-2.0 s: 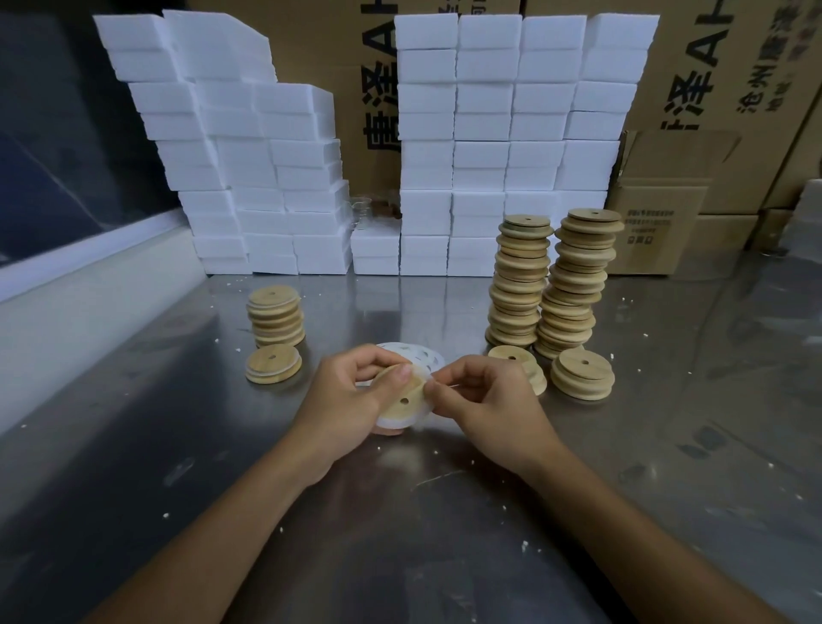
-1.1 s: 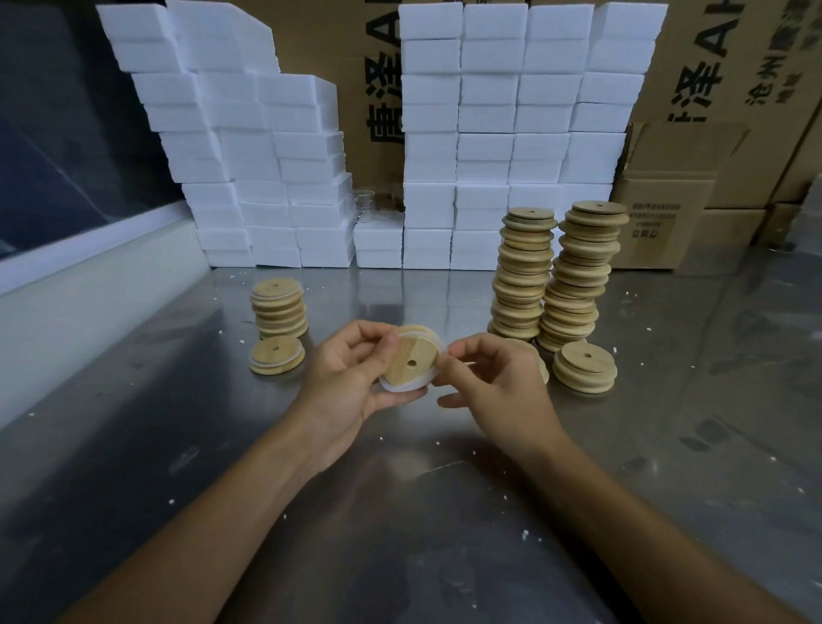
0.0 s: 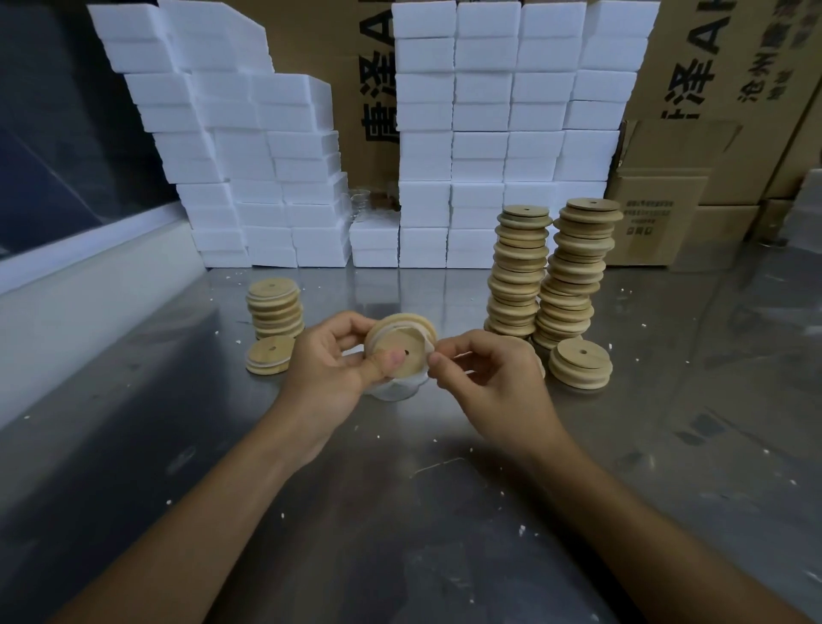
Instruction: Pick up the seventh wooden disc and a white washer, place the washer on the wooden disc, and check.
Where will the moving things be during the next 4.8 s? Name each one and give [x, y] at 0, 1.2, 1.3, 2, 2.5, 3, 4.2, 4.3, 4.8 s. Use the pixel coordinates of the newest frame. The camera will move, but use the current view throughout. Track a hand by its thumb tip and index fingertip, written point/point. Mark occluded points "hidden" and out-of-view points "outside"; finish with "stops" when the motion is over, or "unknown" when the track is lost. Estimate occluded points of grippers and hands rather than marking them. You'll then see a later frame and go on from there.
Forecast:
wooden disc with center hole: [402, 347] [405, 374] [405, 374] [415, 366] [413, 366] [423, 374] [320, 336] [289, 338] [273, 342]
white ring washer: [399, 356] [404, 377] [404, 377] [413, 364] [412, 364] [422, 372] [321, 339] [290, 340] hidden
left hand: [406, 355]/[391, 339] [415, 366]/[428, 349] [411, 368]/[428, 348] [404, 375]/[406, 355] [397, 374]/[399, 349] [408, 357]/[407, 356] [304, 329]/[296, 334] [273, 327]/[262, 336] [255, 350]/[242, 348]
right hand: [433, 358]/[433, 359] [437, 357]/[436, 365] [439, 357]/[438, 366] [440, 350]/[436, 351] [435, 357]/[435, 354] [437, 357]/[435, 357] [450, 343]/[448, 344] [459, 338]/[458, 340] [494, 366]/[504, 346]

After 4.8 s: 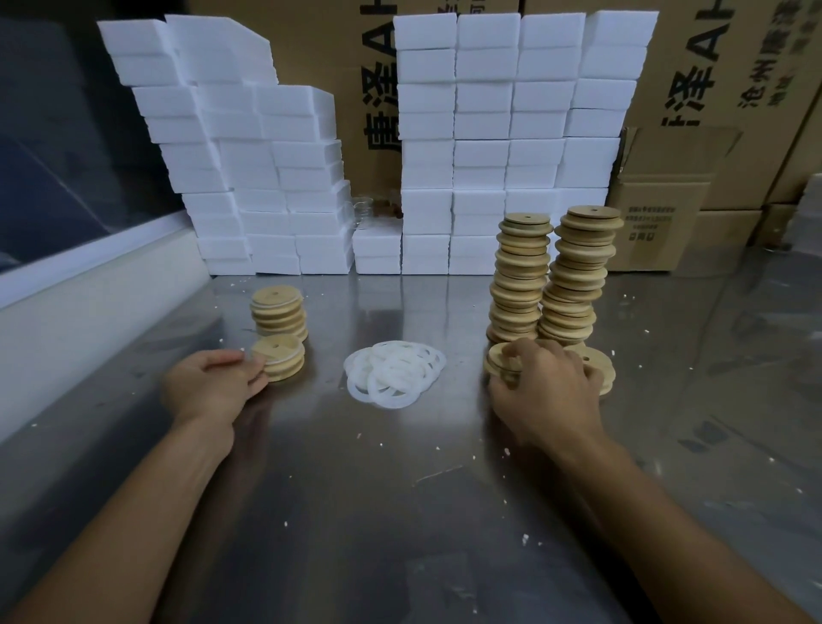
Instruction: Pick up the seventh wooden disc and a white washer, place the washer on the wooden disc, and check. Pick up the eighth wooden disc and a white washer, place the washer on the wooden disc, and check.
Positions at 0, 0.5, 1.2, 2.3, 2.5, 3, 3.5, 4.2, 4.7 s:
wooden disc with center hole: [507, 360] [508, 362] [505, 365] [432, 387] [431, 383] [413, 383] [417, 391] stops
white ring washer: hidden hidden [374, 373] [415, 388] [420, 381] [412, 382] [417, 390] [416, 395] [419, 397]
left hand: [259, 358]/[246, 356] [396, 406]/[393, 387] [385, 371]/[381, 376] [405, 357]/[398, 374] [422, 368]/[423, 361] [405, 374]/[407, 352] [400, 380]/[397, 380] stops
right hand: [496, 373]/[506, 353] [487, 370]/[514, 356] [479, 379]/[520, 345] [434, 359]/[425, 352] [436, 355]/[428, 354] [433, 368]/[432, 370] [438, 384]/[442, 387] stops

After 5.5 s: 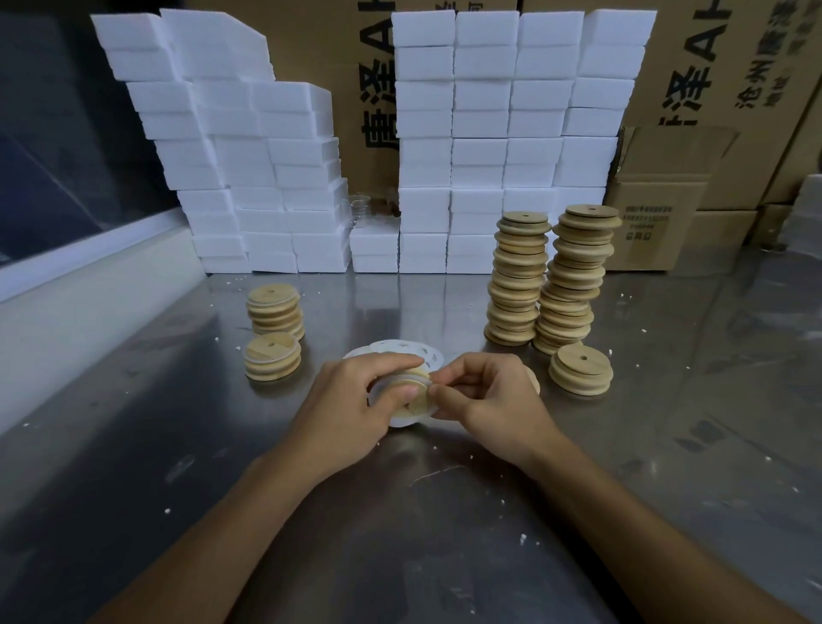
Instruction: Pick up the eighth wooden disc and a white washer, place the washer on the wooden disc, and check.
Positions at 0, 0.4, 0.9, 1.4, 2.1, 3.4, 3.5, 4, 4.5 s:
wooden disc with center hole: [410, 390] [402, 377] [414, 377] [409, 373] [412, 372] [417, 376] [415, 377] [412, 376] [413, 367]
white ring washer: [407, 398] [401, 384] [414, 383] [409, 377] [412, 374] [416, 374] [414, 376] [412, 375] [413, 366]
left hand: [414, 383]/[421, 355] [402, 362]/[409, 349] [408, 379]/[394, 373] [406, 383]/[388, 380] [405, 379]/[396, 365] [414, 380]/[397, 356] [424, 376]/[418, 351] [418, 378]/[419, 360] [409, 368]/[401, 362]
right hand: [431, 390]/[430, 389] [427, 383]/[431, 387] [432, 373]/[425, 369] [437, 372]/[428, 362] [433, 373]/[430, 366] [441, 361]/[439, 357] [437, 366]/[434, 360] [442, 370]/[438, 369] [438, 358]/[437, 354]

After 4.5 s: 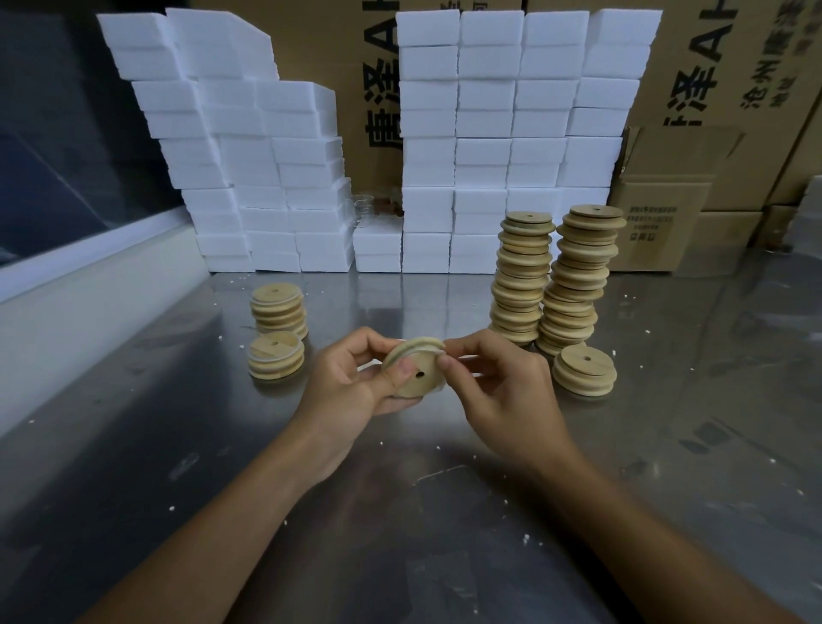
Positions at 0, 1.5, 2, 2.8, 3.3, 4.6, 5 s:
wooden disc with center hole: [416, 367] [405, 363] [421, 378] [409, 351] [431, 378] [280, 340] [272, 339]
white ring washer: [416, 365] [405, 364] [421, 378] [408, 353] [430, 380] [280, 343] [272, 341]
left hand: [412, 368]/[404, 361] [392, 355]/[389, 348] [413, 370]/[406, 359] [389, 347]/[384, 349] [411, 363]/[407, 358] [307, 344]/[269, 333] [287, 341]/[246, 324]
right hand: [441, 357]/[440, 354] [435, 369]/[437, 373] [439, 364]/[436, 365] [424, 361]/[436, 341] [441, 355]/[437, 347] [504, 350]/[504, 348] [489, 385]/[495, 361]

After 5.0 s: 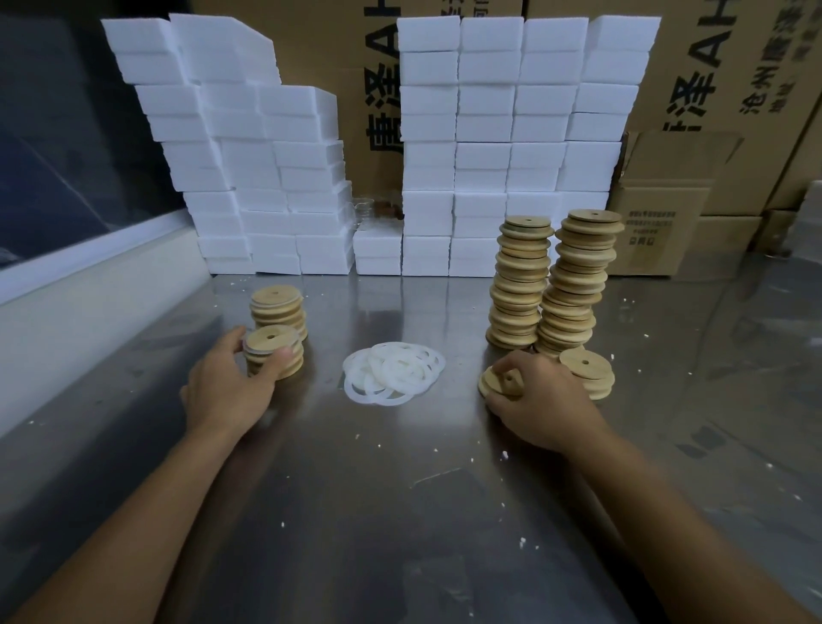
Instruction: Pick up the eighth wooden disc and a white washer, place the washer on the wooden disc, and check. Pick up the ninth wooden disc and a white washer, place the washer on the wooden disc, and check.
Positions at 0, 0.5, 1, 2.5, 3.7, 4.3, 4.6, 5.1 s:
wooden disc with center hole: [503, 383] [465, 395] [452, 397] [437, 406] [416, 394] stops
left hand: [286, 343]/[245, 326] [397, 387]/[405, 353] [403, 355]/[398, 339] [418, 385]/[406, 397] [409, 379]/[407, 362] [395, 371]/[392, 379] [400, 377]/[397, 384] [396, 383]/[387, 392]
right hand: [487, 388]/[493, 365] [442, 404]/[461, 376] [431, 405]/[450, 379] [426, 378]/[424, 394] [443, 371]/[442, 375] [440, 381]/[441, 384] [444, 383]/[443, 386] [441, 387]/[443, 393]

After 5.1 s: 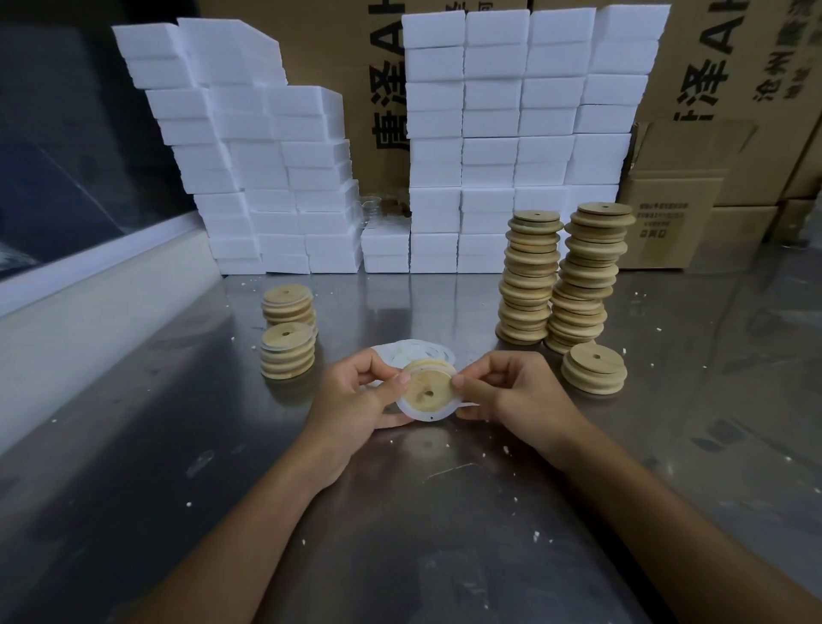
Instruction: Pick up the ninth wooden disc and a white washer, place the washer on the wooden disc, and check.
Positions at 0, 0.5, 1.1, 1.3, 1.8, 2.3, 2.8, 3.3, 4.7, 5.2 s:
white ring washer: [429, 394] [429, 391] [425, 386] [419, 391] [419, 397] [425, 388] [423, 389] [424, 386] [415, 383] [416, 381]
left hand: [407, 379]/[398, 388] [401, 394]/[394, 395] [403, 397]/[391, 377] [426, 398]/[423, 361] [427, 389]/[430, 375] [419, 376]/[415, 374] [412, 375]/[408, 371] [410, 376]/[404, 375] [418, 380]/[421, 362] [409, 375]/[412, 362]
right hand: [452, 383]/[454, 389] [454, 392]/[455, 396] [450, 387]/[452, 387] [443, 387]/[440, 381] [439, 388]/[438, 383] [445, 384]/[447, 379] stops

